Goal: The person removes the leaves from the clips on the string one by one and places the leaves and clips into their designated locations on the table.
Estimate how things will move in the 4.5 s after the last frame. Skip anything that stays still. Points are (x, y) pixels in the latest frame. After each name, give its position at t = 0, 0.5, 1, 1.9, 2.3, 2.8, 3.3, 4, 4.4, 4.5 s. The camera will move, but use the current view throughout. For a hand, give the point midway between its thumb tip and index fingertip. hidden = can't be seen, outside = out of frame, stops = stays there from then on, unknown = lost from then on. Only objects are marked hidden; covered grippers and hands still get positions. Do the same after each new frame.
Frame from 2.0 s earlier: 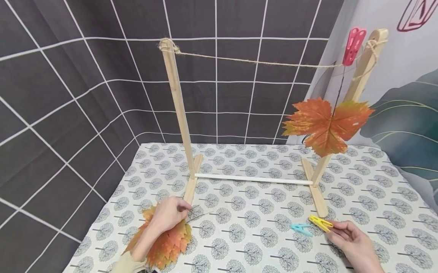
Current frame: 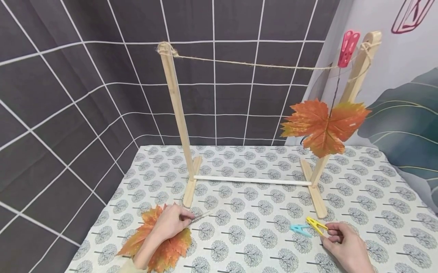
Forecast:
orange maple leaf: (158, 240) (159, 239) (153, 229) stops
left hand: (195, 222) (196, 219) (200, 209) (219, 182) (226, 175) (241, 161) (254, 147) (281, 125) (298, 114) (302, 111)
right hand: (329, 234) (327, 231) (334, 222) (348, 189) (355, 177) (360, 151) (367, 131) (373, 87) (376, 62) (375, 57)

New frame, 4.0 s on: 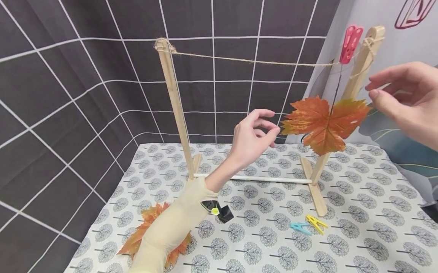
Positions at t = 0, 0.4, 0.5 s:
left hand: (281, 123) (299, 112) (303, 109)
right hand: (376, 84) (378, 59) (378, 54)

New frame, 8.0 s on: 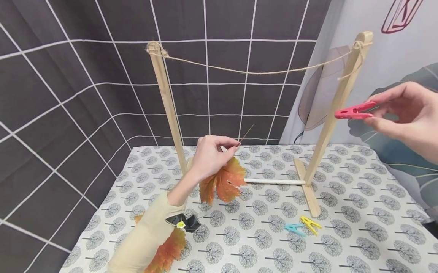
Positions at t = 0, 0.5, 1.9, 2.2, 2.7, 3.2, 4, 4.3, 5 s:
red clothespin: (355, 112) (349, 132) (338, 173) (333, 183) (330, 194) (327, 203) (318, 218) (316, 223) (311, 233)
orange maple leaf: (223, 180) (210, 190) (181, 213) (175, 218) (168, 221) (163, 226) (156, 235) (155, 237) (155, 242)
left hand: (241, 147) (230, 155) (205, 176) (201, 181) (195, 186) (191, 192) (185, 202) (185, 204) (186, 210)
right hand: (375, 113) (369, 135) (355, 181) (349, 190) (346, 201) (342, 210) (333, 226) (329, 232) (323, 241)

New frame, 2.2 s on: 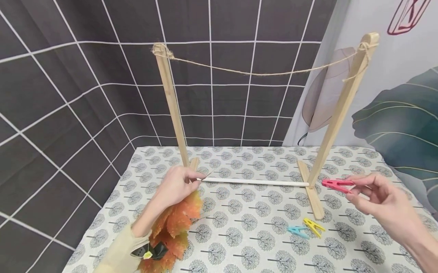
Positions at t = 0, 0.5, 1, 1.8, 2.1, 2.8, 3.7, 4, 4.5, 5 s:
red clothespin: (337, 185) (334, 197) (331, 206) (322, 220) (320, 226) (315, 235) (311, 242) stops
orange maple leaf: (178, 218) (171, 221) (166, 226) (159, 235) (158, 237) (158, 241) (158, 243) stops
left hand: (204, 181) (199, 187) (194, 192) (188, 202) (189, 205) (189, 210) (187, 216) (187, 217) stops
right hand: (354, 193) (351, 204) (347, 213) (337, 229) (333, 234) (327, 243) (321, 248) (322, 248) stops

